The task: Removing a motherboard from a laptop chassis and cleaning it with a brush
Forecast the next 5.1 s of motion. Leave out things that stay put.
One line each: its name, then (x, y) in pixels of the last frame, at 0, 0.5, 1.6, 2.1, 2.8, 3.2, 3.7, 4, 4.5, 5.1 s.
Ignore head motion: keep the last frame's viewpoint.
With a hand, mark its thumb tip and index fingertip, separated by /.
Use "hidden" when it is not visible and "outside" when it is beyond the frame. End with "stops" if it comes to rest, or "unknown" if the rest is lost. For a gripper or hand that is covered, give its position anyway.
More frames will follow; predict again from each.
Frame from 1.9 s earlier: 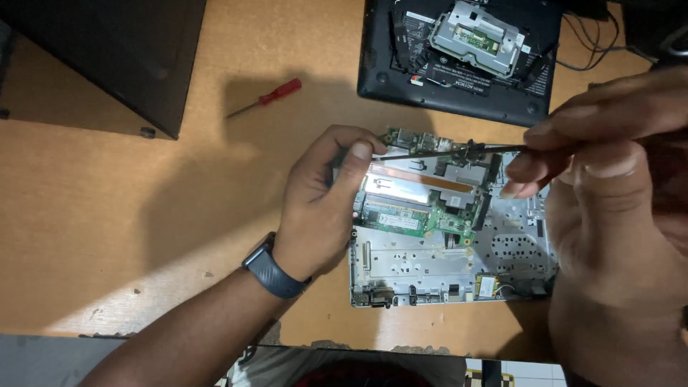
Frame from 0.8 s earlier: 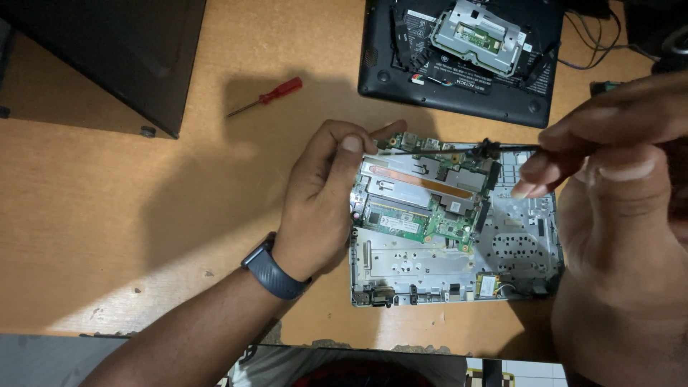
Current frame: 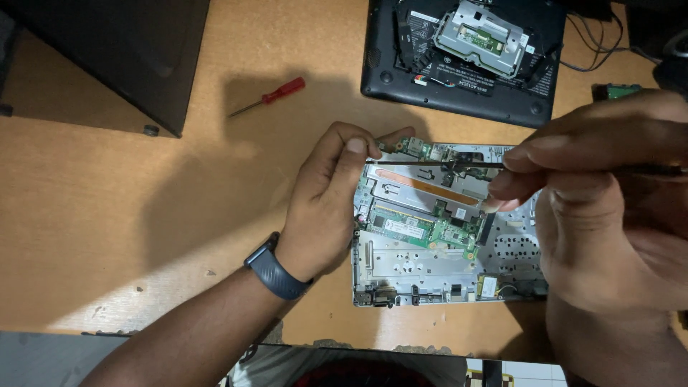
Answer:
green laptop motherboard: (425, 199) (425, 199) (434, 216) (430, 213) (428, 209) (425, 212) (425, 214) stops
long screwdriver with translucent red handle: (548, 167) (550, 167) (577, 184) (597, 174) (579, 153) (571, 146) (550, 149) (549, 151) (545, 150) (543, 155)
silver heatsink plate with copper pipe: (425, 188) (425, 188) (431, 209) (428, 206) (426, 201) (423, 203) (424, 206) stops
green RAM stick with white label: (400, 226) (401, 225) (408, 243) (405, 239) (401, 231) (400, 234) stops
left hand: (363, 141)/(377, 158) (362, 141)/(376, 158) (387, 168)/(399, 186) (382, 161)/(397, 178) (386, 157)/(394, 176) (387, 161)/(398, 170) (380, 157)/(394, 166) stops
right hand: (575, 180)/(535, 148) (564, 171)/(528, 151) (504, 193)/(450, 160) (540, 184)/(460, 175) (523, 164)/(517, 158) (510, 154)/(525, 134) (476, 157)/(488, 153) (479, 156)/(491, 150) (472, 154)/(485, 152) (476, 159)/(481, 156)

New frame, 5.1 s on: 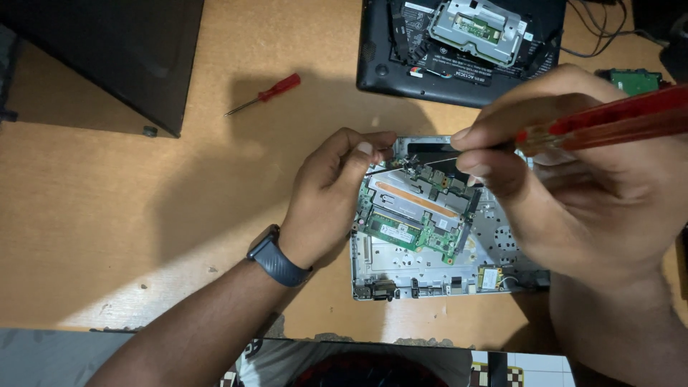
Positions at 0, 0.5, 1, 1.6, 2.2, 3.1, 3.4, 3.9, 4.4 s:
long screwdriver with translucent red handle: (527, 141) (528, 144) (519, 159) (526, 148) (492, 153) (486, 145) (493, 142) (485, 142) (523, 142)
left hand: (368, 147)/(383, 159) (369, 147)/(385, 154) (367, 146)/(382, 158) (364, 151)/(380, 150) (362, 146)/(381, 141) (363, 144)/(375, 157) (365, 144)/(382, 155) (371, 148)/(385, 162) (366, 140)/(380, 155)
right hand: (459, 148)/(467, 144) (462, 155)/(470, 147) (471, 177)/(462, 159) (473, 156)/(470, 146) (434, 171)/(441, 160) (444, 162)/(440, 142) (447, 155)/(450, 139) (441, 154)/(444, 140) (473, 159)/(471, 136)

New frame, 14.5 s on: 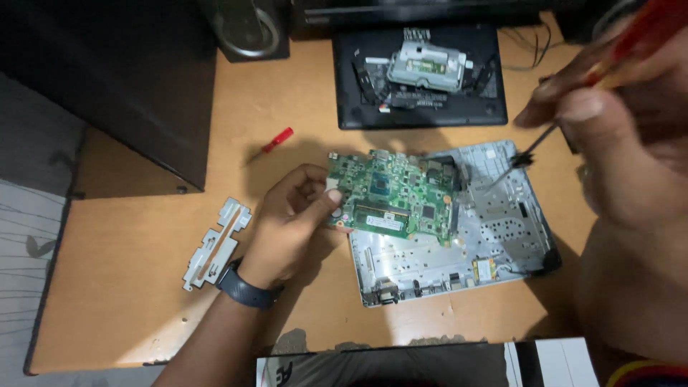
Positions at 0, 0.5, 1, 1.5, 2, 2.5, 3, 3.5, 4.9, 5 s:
green laptop motherboard: (391, 193) (365, 153) (343, 131) (376, 59) (365, 79) (354, 86) (363, 93) (356, 94) (376, 129) (371, 123)
long screwdriver with translucent red handle: (589, 84) (563, 48) (495, 60) (562, 20) (485, 51) (468, 69) (480, 68) (464, 58) (437, 191) (435, 199)
green RAM stick with white label: (382, 220) (357, 185) (340, 168) (379, 109) (367, 123) (348, 130) (355, 140) (350, 136) (365, 165) (362, 173)
left hand: (336, 192)/(331, 186) (300, 175)/(294, 155) (278, 173)/(267, 152) (321, 132)/(304, 102) (323, 150)/(301, 129) (327, 151)/(293, 120) (330, 162)/(296, 129) (327, 158)/(314, 136) (341, 174)/(309, 146) (334, 170)/(308, 143)
right hand: (573, 95)/(567, 80) (550, 62)/(543, 73) (486, 76)/(465, 77) (534, 36)/(520, 40) (431, 102)/(462, 61) (406, 119)/(460, 78) (406, 124)/(449, 56) (404, 125)/(431, 60) (406, 174)/(402, 168) (406, 189)/(396, 177)

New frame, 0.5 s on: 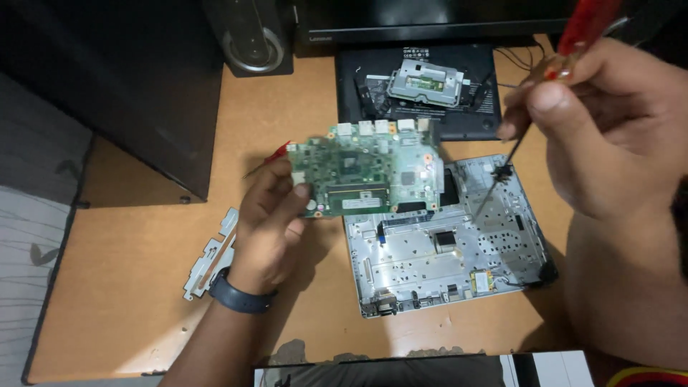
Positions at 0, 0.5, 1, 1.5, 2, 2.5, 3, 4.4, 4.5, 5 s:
green laptop motherboard: (365, 169) (345, 148) (377, 83) (367, 101) (357, 107) (364, 113) (358, 114) (376, 146) (372, 141) (245, 106)
long screwdriver with translucent red handle: (550, 77) (488, 87) (549, 52) (479, 77) (464, 93) (475, 92) (459, 84) (435, 207) (433, 215) (343, 284)
green RAM stick with white label: (358, 200) (342, 183) (380, 129) (368, 142) (351, 148) (357, 158) (352, 154) (366, 181) (363, 189) (291, 274)
left hand: (303, 189)/(297, 170) (282, 188)/(271, 167) (324, 149)/(309, 121) (326, 166)/(305, 145) (330, 168)/(298, 137) (332, 178)/(300, 146) (330, 174)/(317, 153) (342, 189)/(312, 161) (336, 185)/(311, 158) (207, 153)/(184, 103)
right hand: (538, 89)/(533, 99) (479, 102)/(461, 101) (523, 65)/(511, 68) (429, 123)/(458, 85) (406, 137)/(456, 101) (406, 143)/(446, 80) (403, 144)/(429, 84) (405, 190)/(402, 184) (405, 204)/(395, 192) (329, 270)/(325, 270)

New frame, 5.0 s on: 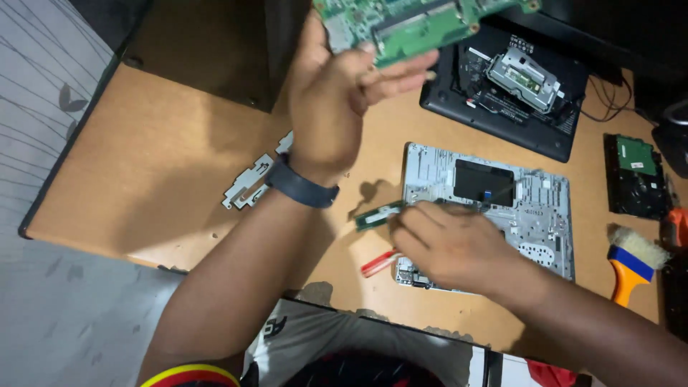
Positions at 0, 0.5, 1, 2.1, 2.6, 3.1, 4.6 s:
green laptop motherboard: (419, 16) outside (571, 108) (568, 167) (565, 172) (563, 173) (531, 124)
long screwdriver with translucent red handle: (414, 244) (395, 222) (685, 201) (662, 261) (668, 276) (669, 277) outside
green RAM stick with white label: (381, 216) (344, 201) hidden (377, 178) (377, 178) (377, 178) hidden
left hand: (367, 50)/outside (383, 49)/(342, 4) (494, 154)/(498, 97) (499, 179)/(491, 114) (493, 178)/(486, 119) (496, 175)/(490, 113) (480, 147)/(464, 105)
right hand: (402, 226)/(398, 225) (374, 210)/(387, 216) (642, 177)/(677, 145) (642, 215)/(638, 218) (651, 229)/(640, 227) (644, 232)/(636, 230) outside

